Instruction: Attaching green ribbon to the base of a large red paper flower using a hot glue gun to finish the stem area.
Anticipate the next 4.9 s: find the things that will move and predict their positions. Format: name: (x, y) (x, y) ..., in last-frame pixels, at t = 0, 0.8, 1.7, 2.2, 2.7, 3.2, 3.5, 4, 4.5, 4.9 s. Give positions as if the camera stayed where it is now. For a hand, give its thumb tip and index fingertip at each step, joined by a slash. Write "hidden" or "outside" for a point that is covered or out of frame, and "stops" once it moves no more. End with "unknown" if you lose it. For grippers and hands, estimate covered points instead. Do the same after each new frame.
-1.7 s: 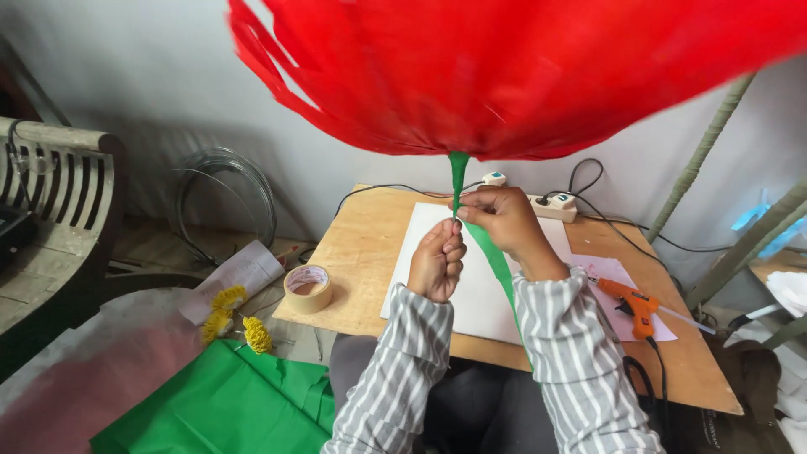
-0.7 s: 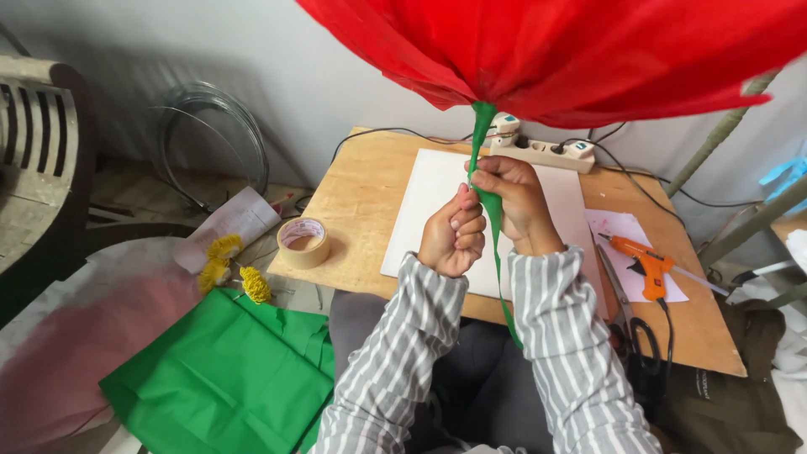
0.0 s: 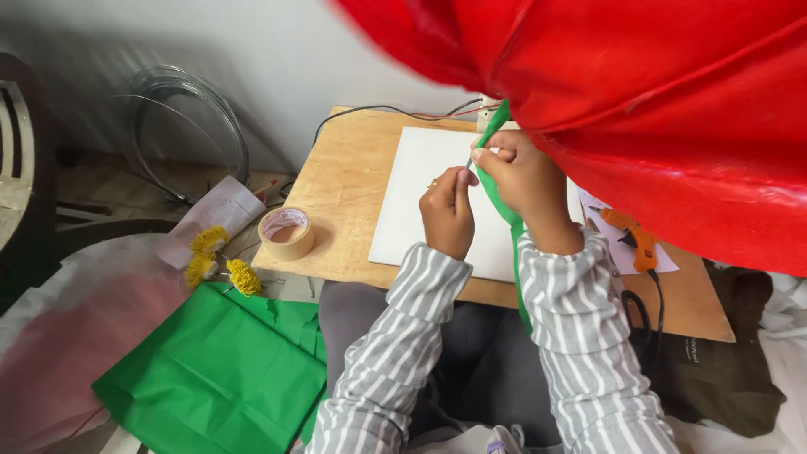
large red paper flower: (630, 101) outside (634, 19) (582, 100) outside outside (565, 69) (543, 124) (530, 133) (546, 129)
green ribbon strip: (513, 224) (505, 210) (514, 246) (520, 283) (511, 269) (529, 295) (502, 288) (497, 280) (481, 286) (482, 294)
left hand: (464, 170)/(475, 181) (463, 170)/(479, 174) (460, 168)/(473, 187) (470, 183)/(473, 200) (474, 179)/(481, 193) (479, 181)/(493, 189) (467, 244)/(478, 253) (471, 253)/(477, 259) (465, 261)/(467, 274) (457, 234)/(464, 236)
right hand: (482, 157)/(482, 147) (463, 143)/(472, 133) (479, 159)/(486, 145) (486, 158)/(490, 161) (481, 169)/(486, 146) (481, 167)/(483, 165) (472, 227)/(474, 227) (462, 236)/(470, 234) (467, 238)/(468, 239) (459, 212)/(467, 214)

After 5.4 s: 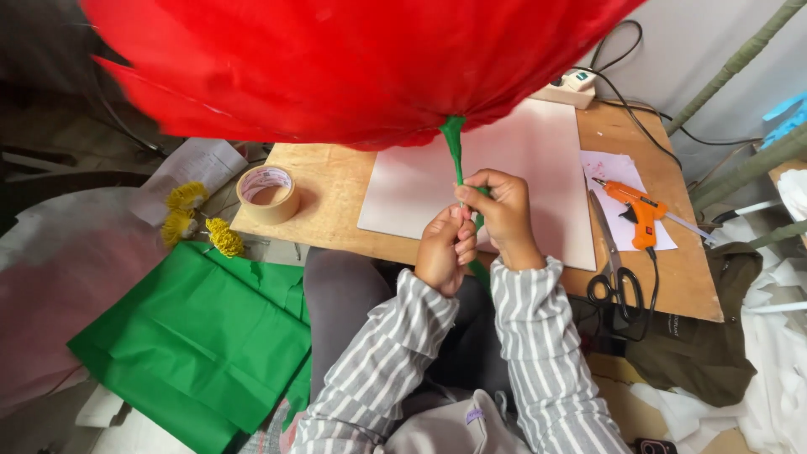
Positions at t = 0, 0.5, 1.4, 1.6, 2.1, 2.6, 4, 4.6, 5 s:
large red paper flower: (366, 69) (506, 78) (543, 87) (533, 84) (501, 79) (542, 46) (598, 50) (562, 12) (333, 12)
green ribbon strip: (478, 267) (487, 266) (496, 273) (490, 272) (482, 270) (496, 261) (507, 275) (518, 237) (523, 170)
left hand: (458, 207)/(469, 213) (469, 227)/(482, 246) (473, 242)/(473, 259) (474, 242)/(480, 244) (462, 247)/(468, 258) (471, 195)/(476, 199) (514, 149)/(503, 127) (584, 92)/(533, 120) (547, 74)/(499, 89)
right hand: (455, 190)/(460, 187) (471, 212)/(473, 217) (473, 225)/(481, 226) (474, 222)/(480, 219) (465, 223)/(460, 223) (473, 180)/(474, 171) (483, 184)/(493, 180) (495, 167)/(501, 178) (498, 162)/(505, 162)

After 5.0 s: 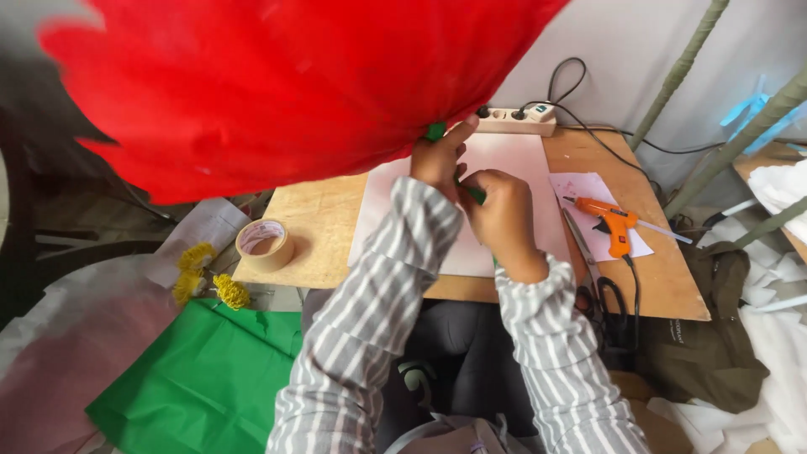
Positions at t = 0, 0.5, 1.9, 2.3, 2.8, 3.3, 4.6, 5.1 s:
large red paper flower: (296, 88) (363, 76) (324, 81) (381, 67) (401, 84) (428, 80) (415, 91) (380, 95)
green ribbon strip: (477, 195) (487, 269) (462, 270) (455, 207) (460, 287) (458, 262) (450, 266) (445, 248)
left hand: (478, 114)/(449, 130) (465, 126)/(443, 153) (458, 149)/(428, 160) (460, 142)/(448, 152) (443, 164)/(413, 170) (456, 166)/(446, 178) (436, 157)/(415, 171) (422, 146)/(411, 160)
right hand: (454, 192)/(459, 190) (453, 207)/(460, 208) (435, 212)/(440, 217) (438, 199)/(443, 202) (442, 232)/(436, 238) (441, 213)/(441, 212) (428, 221)/(427, 231) (421, 210)/(420, 212)

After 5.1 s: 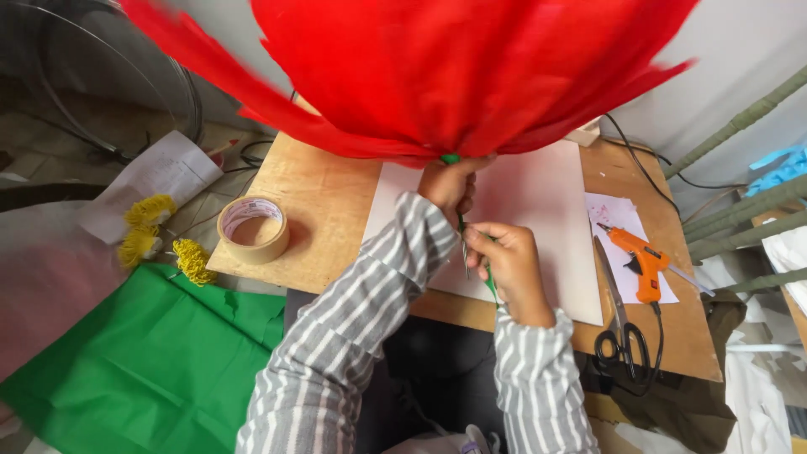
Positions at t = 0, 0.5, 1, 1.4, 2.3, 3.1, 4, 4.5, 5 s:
large red paper flower: (454, 78) (464, 70) (476, 75) (483, 77) (485, 84) (361, 60) (320, 73) (402, 60) (436, 70)
green ribbon strip: (490, 284) (496, 268) (516, 283) (521, 293) (524, 246) (508, 265) (507, 286) (497, 273) (476, 305)
left hand: (492, 157)/(473, 172) (504, 178)/(487, 168) (493, 140)/(493, 172) (497, 144)/(498, 174) (502, 154)/(497, 178) (518, 145)/(493, 140) (522, 158)/(492, 153) (523, 134)/(505, 148) (509, 151)/(475, 170)
right hand: (469, 231)/(465, 232) (471, 231)/(469, 233) (487, 241)/(480, 247) (491, 250)/(495, 245) (486, 237)/(491, 230) (500, 209)/(505, 217) (497, 219)/(503, 223) (499, 219)/(495, 221) (474, 240)/(464, 240)

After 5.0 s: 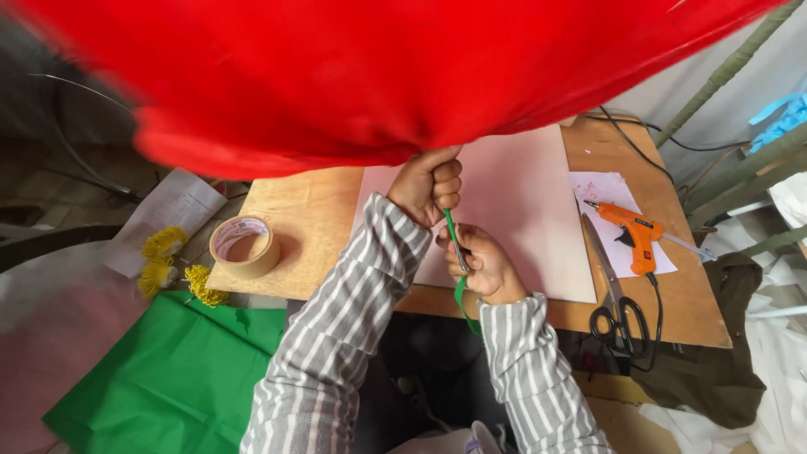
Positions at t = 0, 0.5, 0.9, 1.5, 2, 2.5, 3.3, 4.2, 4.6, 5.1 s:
large red paper flower: (378, 78) (339, 76) (371, 64) (410, 65) (366, 76) (438, 64) (347, 55) (369, 46) (374, 53) (359, 53)
green ribbon strip: (462, 296) (471, 287) (487, 253) (478, 294) (477, 299) (476, 297) (461, 289) (478, 288) (465, 297) (479, 296)
left hand: (461, 143)/(434, 166) (464, 152)/(441, 159) (477, 144)/(459, 146) (476, 146)/(451, 168) (456, 152)/(427, 172) (478, 156)/(453, 160) (456, 139)/(427, 167) (476, 139)/(464, 142) (469, 158)/(435, 163) (458, 137)/(427, 152)
right hand: (452, 233)/(443, 235) (440, 228)/(438, 230) (454, 223)/(459, 219) (444, 243)/(449, 246) (447, 242)/(450, 247) (443, 236)/(446, 241) (447, 238)/(443, 245) (443, 231)/(451, 234) (448, 244)/(442, 250) (431, 240)/(435, 241)

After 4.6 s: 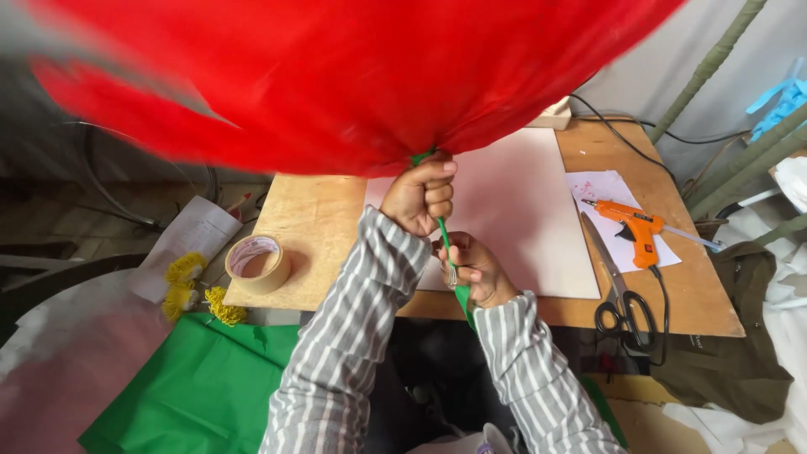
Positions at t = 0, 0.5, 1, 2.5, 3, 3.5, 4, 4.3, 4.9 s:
large red paper flower: (359, 78) (346, 79) (328, 72) (406, 85) (402, 93) (378, 104) (402, 96) (465, 88) (468, 79)
green ribbon strip: (463, 299) (477, 297) (483, 287) (475, 300) (445, 263) (453, 261) (481, 300) (475, 309) (470, 269)
left hand: (455, 166)/(425, 173) (443, 147)/(415, 163) (458, 160)/(443, 155) (467, 162)/(453, 165) (426, 142)/(433, 165) (413, 140)/(427, 163) (409, 138)/(430, 162) (425, 139)/(455, 151) (439, 140)/(457, 154)
right hand: (443, 249)/(439, 255) (426, 246)/(431, 247) (433, 241)/(440, 242) (434, 248)/(439, 257) (448, 270)/(451, 265) (457, 267)/(461, 262) (444, 268)/(443, 264) (445, 276)/(437, 272) (436, 265)/(432, 261)

